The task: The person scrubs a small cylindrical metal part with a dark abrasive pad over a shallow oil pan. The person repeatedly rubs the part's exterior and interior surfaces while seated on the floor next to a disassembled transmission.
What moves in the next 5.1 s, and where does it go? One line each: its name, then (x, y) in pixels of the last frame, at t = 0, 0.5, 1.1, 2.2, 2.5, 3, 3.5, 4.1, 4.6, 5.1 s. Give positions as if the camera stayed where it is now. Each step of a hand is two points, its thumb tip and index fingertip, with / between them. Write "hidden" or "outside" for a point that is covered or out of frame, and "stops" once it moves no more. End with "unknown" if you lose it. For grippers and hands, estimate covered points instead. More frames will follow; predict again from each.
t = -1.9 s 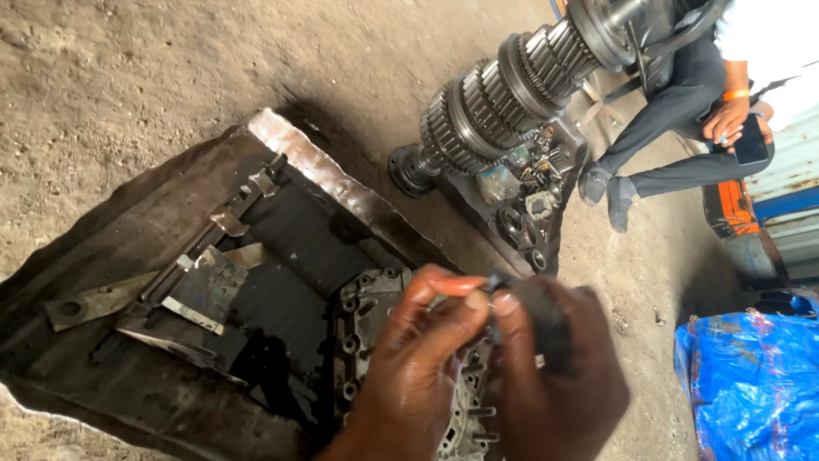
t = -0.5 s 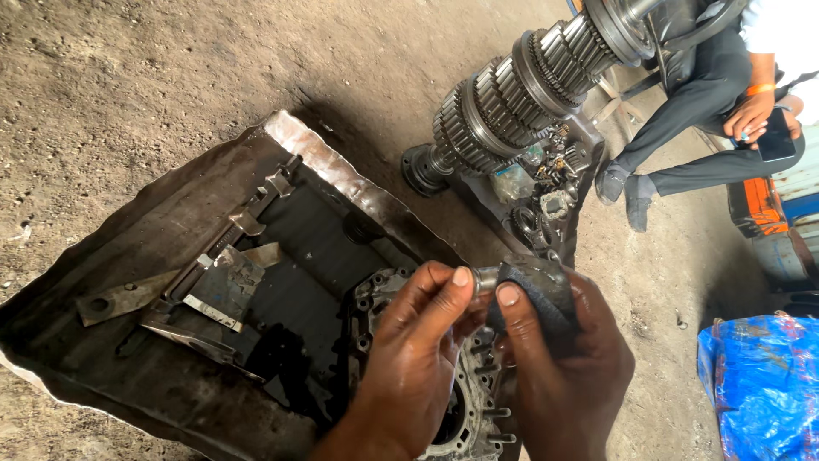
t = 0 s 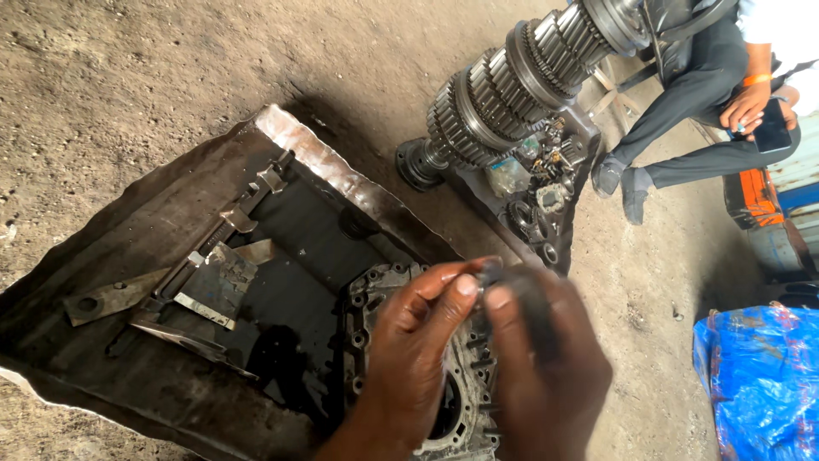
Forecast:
dark abrasive pad: (531, 307) (527, 311) (550, 292) (547, 284) (546, 293) (550, 297) (548, 300) (553, 297) (560, 288) (543, 300)
left hand: (470, 283)/(495, 269) (459, 287)/(466, 282) (456, 287)/(467, 291) (468, 286)/(473, 285) (462, 283)/(464, 293) (466, 289)/(462, 294) (475, 293)/(470, 297) (466, 291)/(464, 295) (467, 287)/(464, 300) (461, 285)/(462, 291)
right hand: (511, 283)/(517, 260) (514, 288)/(521, 283) (502, 289)/(511, 285) (526, 290)/(522, 282) (511, 284)/(509, 277) (508, 273)/(513, 266) (517, 293)/(523, 277) (513, 292)/(521, 278) (512, 284)/(519, 272) (509, 280)/(516, 268)

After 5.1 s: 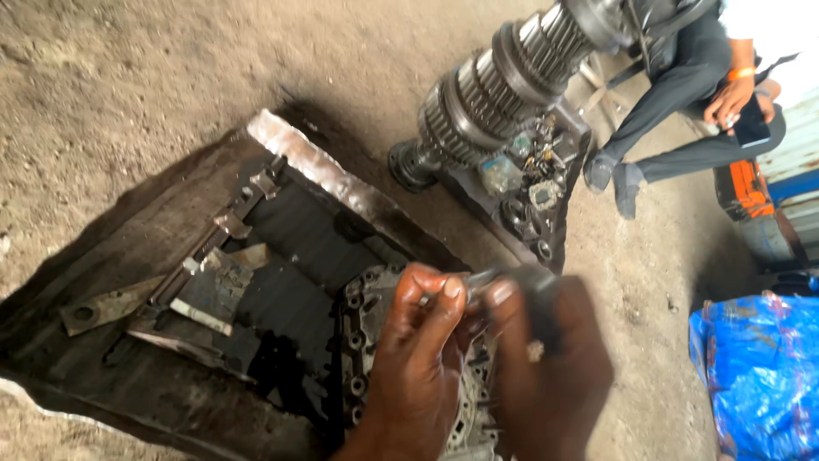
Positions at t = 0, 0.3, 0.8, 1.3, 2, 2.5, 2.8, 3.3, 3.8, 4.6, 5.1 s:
small cylindrical metal part: (476, 287) (477, 291) (463, 287) (450, 293) (436, 288) (443, 303) (430, 299) (436, 299) (441, 310) (449, 290) (451, 295)
dark abrasive pad: (534, 301) (538, 301) (518, 294) (502, 299) (488, 305) (504, 300) (480, 325) (485, 323) (497, 303) (519, 285) (524, 299)
left hand: (454, 288)/(454, 294) (454, 287)/(456, 295) (440, 290)/(439, 290) (426, 299)/(423, 293) (426, 293)/(422, 290) (433, 301)/(424, 305) (421, 295)/(412, 300) (425, 299)/(425, 294) (435, 312)/(447, 281) (421, 298)/(416, 295) (421, 305)/(417, 296)
right hand: (500, 282)/(507, 270) (514, 287)/(520, 271) (478, 288)/(485, 280) (472, 300)/(480, 286) (474, 296)/(483, 280) (488, 293)/(484, 279) (473, 294)/(481, 278) (475, 290)/(483, 273) (479, 299)/(474, 284) (486, 299)/(485, 285) (487, 296)/(484, 284)

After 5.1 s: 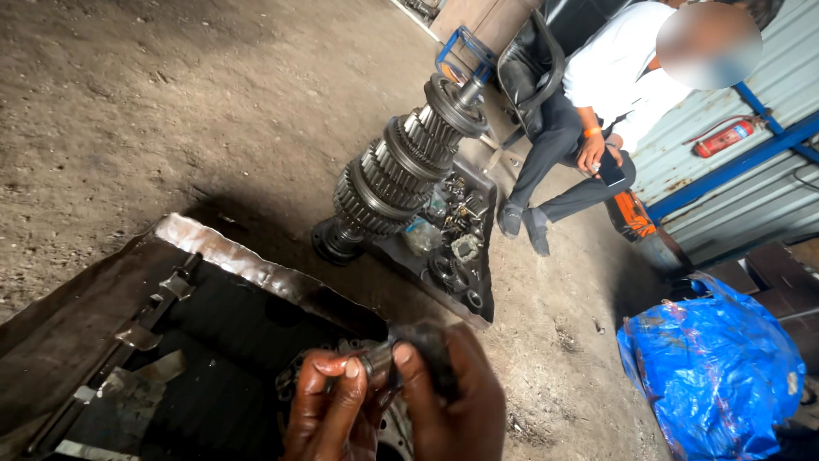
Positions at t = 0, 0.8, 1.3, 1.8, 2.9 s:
dark abrasive pad: (429, 355) (416, 377) (401, 393) (418, 355) (429, 351)
left hand: (348, 379)/(343, 371) (345, 368)/(343, 365) (351, 368)/(348, 366) (361, 366)/(365, 360) (358, 366)/(379, 342)

